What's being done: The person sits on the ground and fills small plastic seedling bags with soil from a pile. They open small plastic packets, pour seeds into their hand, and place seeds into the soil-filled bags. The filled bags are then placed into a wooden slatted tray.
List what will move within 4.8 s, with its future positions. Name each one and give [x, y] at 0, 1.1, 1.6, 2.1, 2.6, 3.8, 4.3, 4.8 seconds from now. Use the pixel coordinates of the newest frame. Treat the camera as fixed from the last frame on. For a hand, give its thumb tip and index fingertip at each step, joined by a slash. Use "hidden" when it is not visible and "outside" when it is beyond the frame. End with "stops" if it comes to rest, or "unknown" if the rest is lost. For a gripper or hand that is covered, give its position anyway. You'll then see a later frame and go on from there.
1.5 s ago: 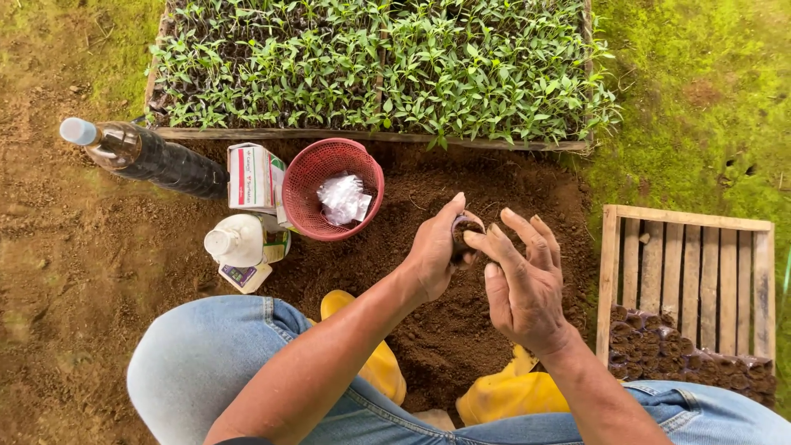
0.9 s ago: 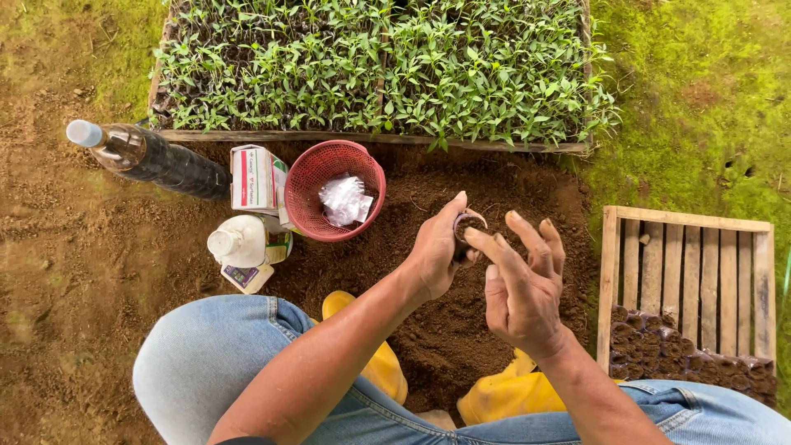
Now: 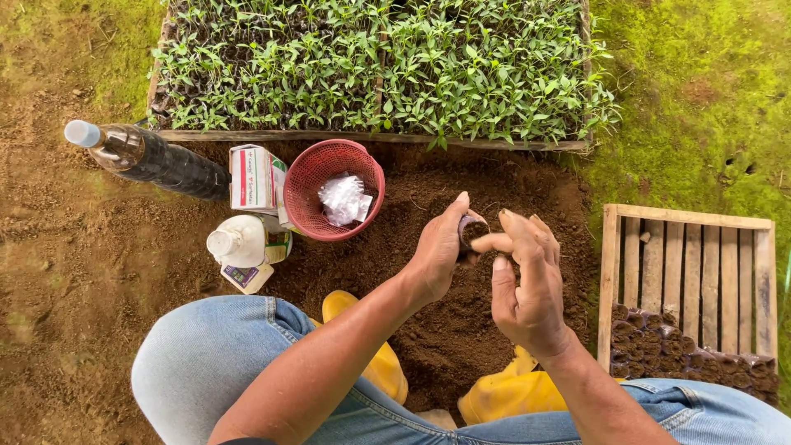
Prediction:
small soil-filled seedling bag: [471, 235] [473, 235] [470, 233] [471, 235] [472, 238] [455, 231] [474, 231] [480, 232]
left hand: [465, 194]/[485, 227] [465, 193]/[488, 230] [461, 194]/[485, 228] [464, 193]/[487, 228] [466, 197]/[486, 229] [444, 199]/[467, 229] [462, 191]/[488, 213] [453, 205]/[499, 221]
right hand: [504, 257]/[499, 221] [509, 249]/[483, 240] [501, 250]/[466, 239] [513, 246]/[474, 228] [515, 245]/[491, 217] [471, 266]/[459, 227] [475, 246]/[486, 210] [474, 246]/[487, 210]

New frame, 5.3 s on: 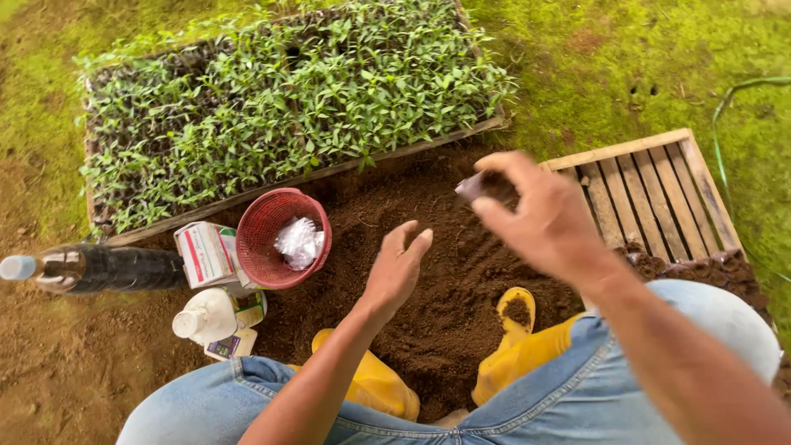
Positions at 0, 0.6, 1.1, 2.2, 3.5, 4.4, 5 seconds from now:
small soil-filled seedling bag: [484, 188] [734, 262] [704, 263] [667, 252] [665, 261] stops
left hand: [430, 229]/[416, 220] [387, 258]/[371, 251] [406, 258]/[388, 254] stops
right hand: [482, 203]/[481, 168] [727, 266]/[739, 252] [692, 266]/[699, 254] [668, 259]/[666, 250] [667, 265]/[658, 251] [664, 268]/[655, 257] [658, 263]/[653, 255]

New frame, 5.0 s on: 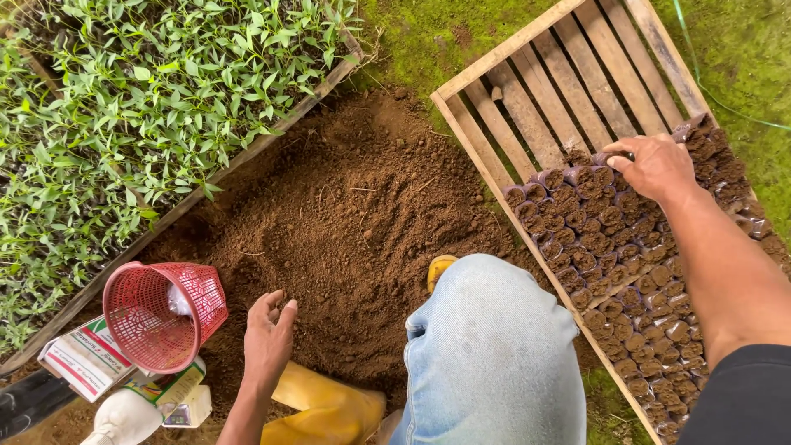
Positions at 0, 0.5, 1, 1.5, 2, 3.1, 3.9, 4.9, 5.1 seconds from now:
small empty clear plastic bag: hidden hidden hidden hidden hidden hidden [172, 283] [127, 304] [177, 316]
left hand: [291, 300]/[282, 291] [286, 303]/[280, 288] [245, 343]/[232, 305] [103, 371]/[101, 369] [148, 332]/[158, 304] [164, 311]/[174, 298] [180, 286]/[176, 297] [131, 310]/[144, 306] [168, 325]/[190, 318]
right hand: [607, 163]/[602, 153] [626, 155]/[631, 161] [602, 134]/[595, 148] [369, 227]/[303, 142] [348, 291]/[315, 237] [385, 275]/[352, 224] [383, 278]/[351, 223] [319, 300]/[312, 308] [256, 337]/[267, 317]

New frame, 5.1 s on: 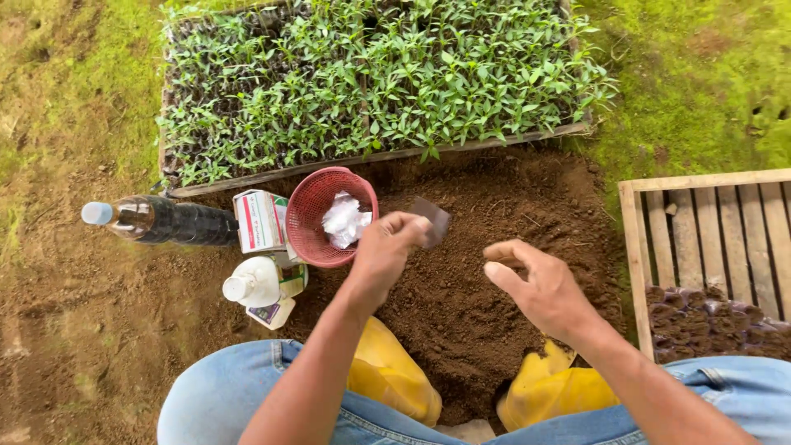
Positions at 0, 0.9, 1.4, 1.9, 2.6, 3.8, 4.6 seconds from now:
small empty clear plastic bag: [428, 221] [478, 243] [486, 260] [488, 261] [482, 253] [489, 236] [472, 228]
left hand: [423, 223]/[429, 229] [485, 241]/[481, 249] [479, 238]/[481, 264] [488, 242]/[488, 251] [467, 231]/[469, 252] [455, 216]/[484, 226] [452, 220]/[470, 227]
right hand: [491, 266]/[485, 261] [482, 249]/[477, 252] [495, 240]/[490, 266] [494, 236]/[482, 258] [489, 243]/[475, 254] [503, 235]/[494, 243] [507, 230]/[498, 226]

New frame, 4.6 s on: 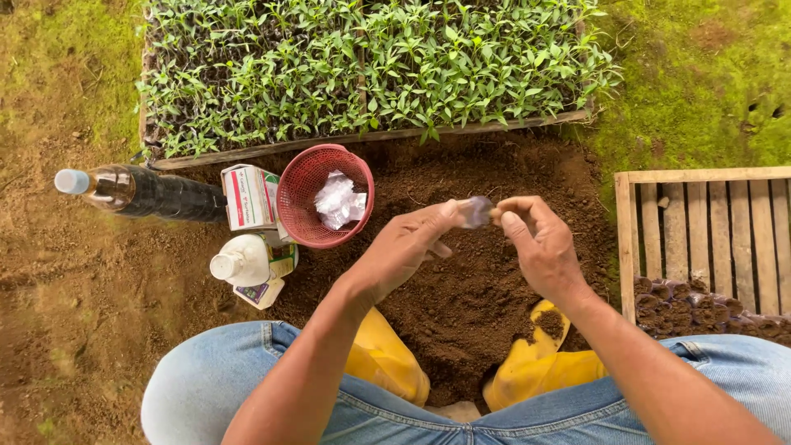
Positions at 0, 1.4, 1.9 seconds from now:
small empty clear plastic bag: [476, 211] [396, 215] [425, 207]
left hand: [461, 202]/[476, 211] [414, 263]/[408, 218] [438, 252]/[435, 212]
right hand: [510, 216]/[500, 211] [504, 238]/[499, 225] [455, 245]/[456, 242]

